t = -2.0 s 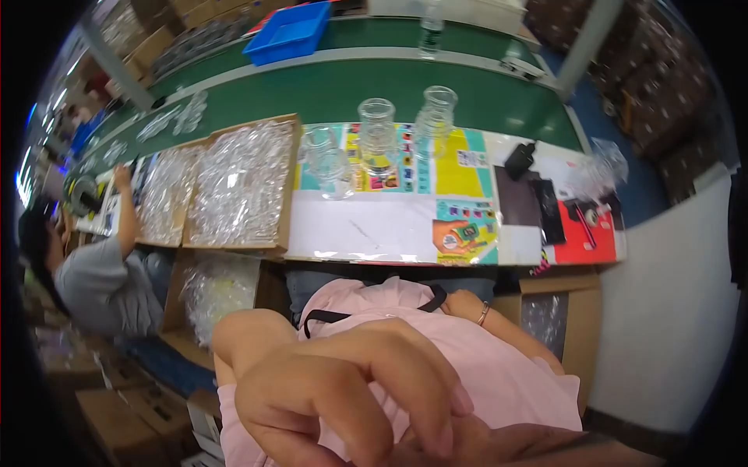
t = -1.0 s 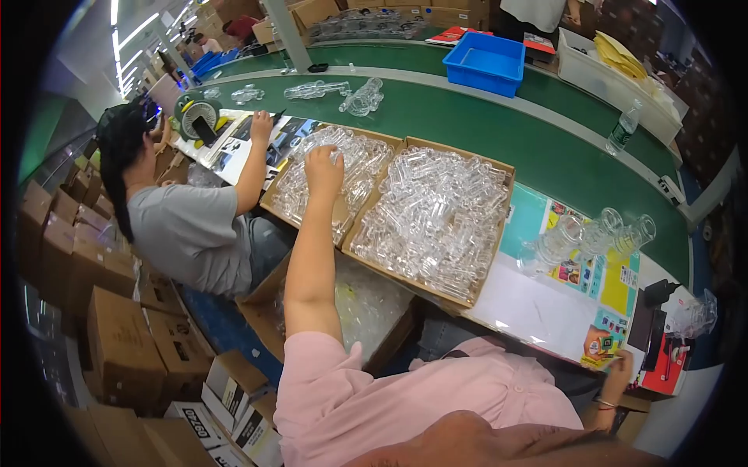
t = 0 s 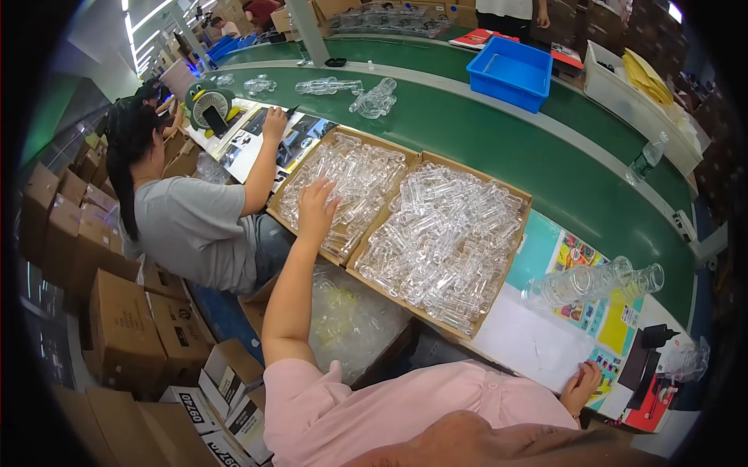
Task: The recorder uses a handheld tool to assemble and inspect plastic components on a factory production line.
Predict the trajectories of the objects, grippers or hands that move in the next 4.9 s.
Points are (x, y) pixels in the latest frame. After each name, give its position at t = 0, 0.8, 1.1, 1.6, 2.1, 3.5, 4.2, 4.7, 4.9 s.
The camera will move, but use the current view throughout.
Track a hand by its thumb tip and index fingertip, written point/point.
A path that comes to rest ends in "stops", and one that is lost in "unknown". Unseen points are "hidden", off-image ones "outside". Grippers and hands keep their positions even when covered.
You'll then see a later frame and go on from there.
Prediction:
black glue bottle: (657, 336) (657, 336) (657, 336) (652, 340) (659, 368) (624, 408) (625, 406) (620, 415) (615, 428)
small clear plastic arm piece: hidden (491, 319) (548, 342) (552, 354) (579, 356) (579, 367) (577, 368) (569, 372) (566, 376)
left hand: (336, 197)/(334, 184) (478, 335)/(475, 325) (534, 355)/(534, 344) (534, 364)/(536, 354) (558, 367)/(565, 350) (553, 390)/(558, 378) (551, 390)/(558, 383) (553, 389)/(563, 383) (553, 386)/(566, 380)
right hand: (581, 375)/(585, 367) (590, 378)/(600, 368) (652, 346)/(671, 347) (646, 344)/(655, 333) (659, 393)/(667, 358) (628, 413)/(638, 387) (631, 406)/(638, 384) (617, 415)/(634, 397) (604, 428)/(629, 414)

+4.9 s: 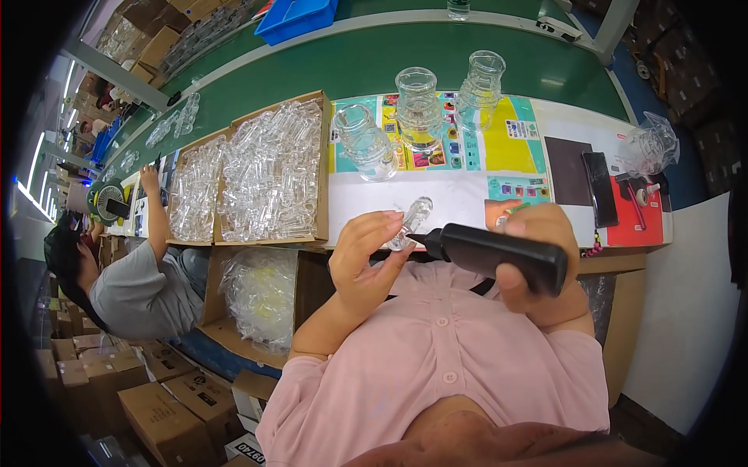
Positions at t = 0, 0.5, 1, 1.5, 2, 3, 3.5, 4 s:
black glue bottle: (497, 257) (492, 290) (481, 296) (502, 229) (495, 176) (505, 177) (528, 174) (525, 193)
small clear plastic arm piece: (409, 223) (405, 242) (397, 240) (401, 232) (351, 191) (330, 190) stops
small clear plastic arm piece: hidden hidden hidden hidden hidden (285, 171) (376, 191) (425, 207)
left hand: (407, 241)/(398, 226) (406, 259)/(390, 228) (403, 258)/(384, 229) (406, 249)/(387, 223) (359, 194)/(339, 176) (288, 190)/(276, 181) (355, 219)/(345, 195) (411, 240)/(396, 217)
right hand: (491, 264)/(514, 226) (487, 320)/(517, 279) (478, 313)/(501, 290) (509, 233)/(518, 192) (511, 159)/(503, 159) (517, 159)/(506, 163) (542, 156)/(527, 156) (559, 178)/(531, 156)

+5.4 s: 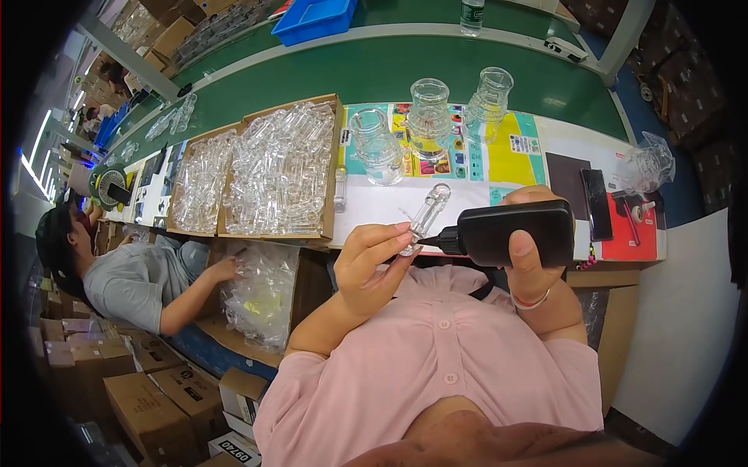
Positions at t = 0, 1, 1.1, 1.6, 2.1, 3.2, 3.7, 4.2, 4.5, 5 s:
black glue bottle: (510, 235) (494, 297) (489, 303) (493, 286) (538, 169) (538, 153) stops
clear plastic bottle-shaped body: (378, 146) (378, 146) (378, 146) (378, 146) (378, 146) (378, 146) (379, 149) (412, 199) (419, 201) (458, 279)
small clear plastic arm piece: (425, 217) (413, 249) (412, 245) (420, 237) (418, 229) (449, 238) (479, 209) (476, 223) (472, 228) hidden
left hand: (413, 248)/(407, 235) (409, 260)/(399, 229) (408, 259)/(397, 228) (408, 256)/(389, 232) (407, 240)/(395, 214) (446, 226)/(444, 216) (391, 177)/(354, 149) (429, 261)/(397, 188) (437, 265)/(410, 194) (440, 308)/(455, 242)
right hand: (514, 233)/(516, 201) (483, 319)/(512, 286) (480, 311)/(505, 290) (482, 299)/(508, 269) (573, 166)/(560, 143) (473, 224)/(468, 201) (496, 183)/(479, 175) (493, 212)/(478, 195) (481, 224)/(475, 203) (490, 245)/(478, 203)

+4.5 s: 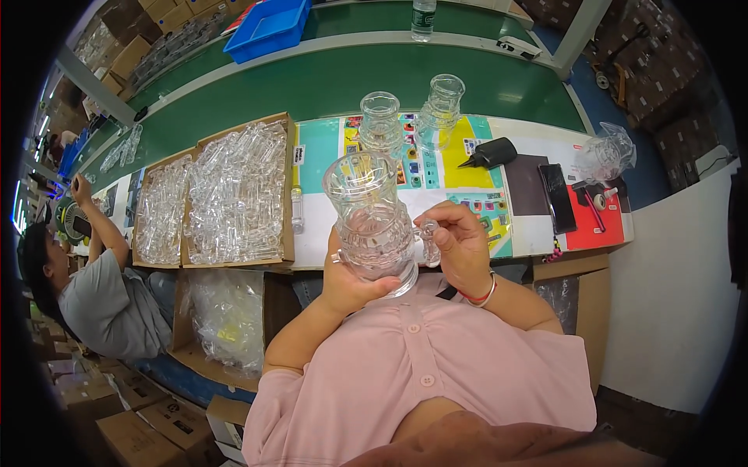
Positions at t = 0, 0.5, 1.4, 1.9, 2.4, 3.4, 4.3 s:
clear plastic bottle-shaped body: (373, 224) (412, 307) (281, 250) (222, 272) (243, 262) (296, 246) (413, 363)
small clear plastic arm piece: (297, 211) hidden hidden (289, 225) (321, 200) (365, 242) hidden
small clear plastic arm piece: (430, 242) hidden hidden (275, 298) (303, 293) (329, 285) hidden
left hand: (398, 283)/(365, 213) (408, 322)/(414, 258) (300, 294)/(271, 242) (234, 295)/(231, 260) (270, 282)/(258, 251) (316, 284)/(303, 225) (401, 365)/(417, 320)
right hand: (438, 237)/(431, 216) (450, 259)/(434, 218) (348, 277)/(327, 230) (306, 235)/(303, 220) (338, 211)/(341, 196) (395, 230)/(377, 217) (456, 322)/(395, 311)

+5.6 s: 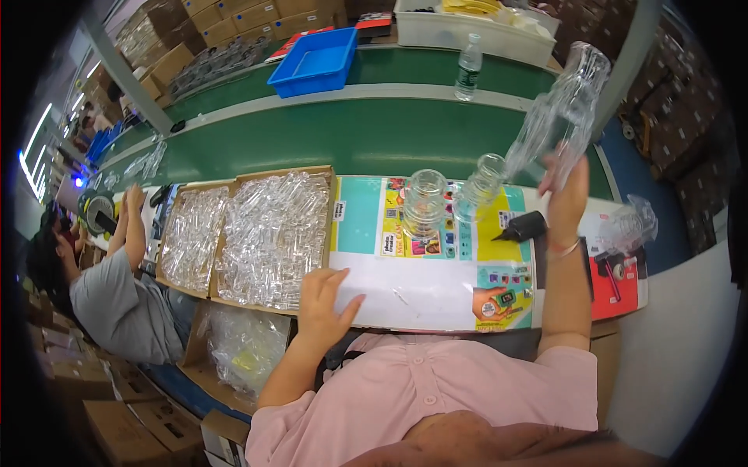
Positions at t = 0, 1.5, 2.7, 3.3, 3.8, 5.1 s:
black glue bottle: (525, 226) (525, 226) (559, 266) (547, 272) (559, 261) (561, 257)
clear plastic bottle-shaped body: (561, 117) (426, 147) stops
small clear plastic arm piece: hidden (174, 267) (419, 285) (377, 271) (409, 264) (401, 287)
left hand: (364, 304)/(347, 274) (180, 263)/(176, 257) (420, 290)/(425, 279) (364, 270)/(359, 251) (406, 281)/(408, 260) (385, 310)/(371, 285)
right hand: (572, 160)/(555, 149) (555, 235)/(559, 221) (560, 278)/(561, 256) (556, 288)/(556, 257) (571, 270)/(562, 250) (588, 241)/(572, 239)

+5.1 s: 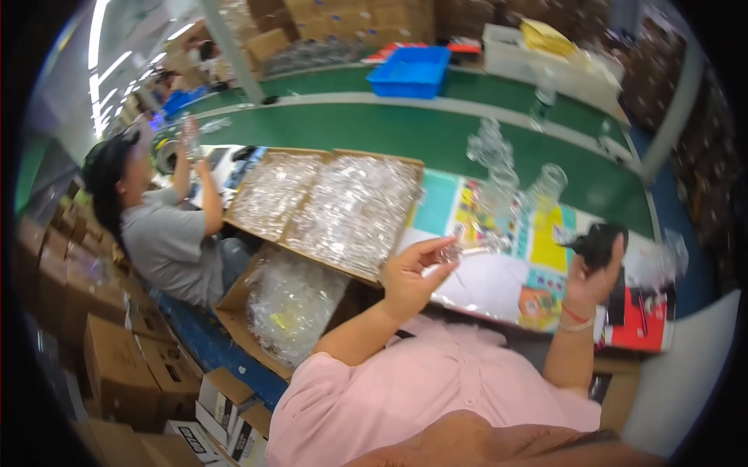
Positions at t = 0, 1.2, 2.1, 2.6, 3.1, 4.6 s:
black glue bottle: (600, 245) (544, 291) (535, 320) (547, 314) (532, 327) (572, 284)
small clear plastic arm piece: (472, 248) (490, 270) (483, 280) (468, 292) (470, 286) (481, 299)
left hand: (454, 267)/(450, 240) (465, 298)/(464, 276) (464, 295)/(472, 276) (464, 305)/(458, 276) (462, 302)/(463, 281) (466, 299)/(462, 270)
right hand: (622, 241)/(609, 238) (548, 301)/(554, 276) (518, 344)/(548, 306) (532, 339)/(556, 301) (517, 343)/(545, 314) (597, 292)/(590, 249)

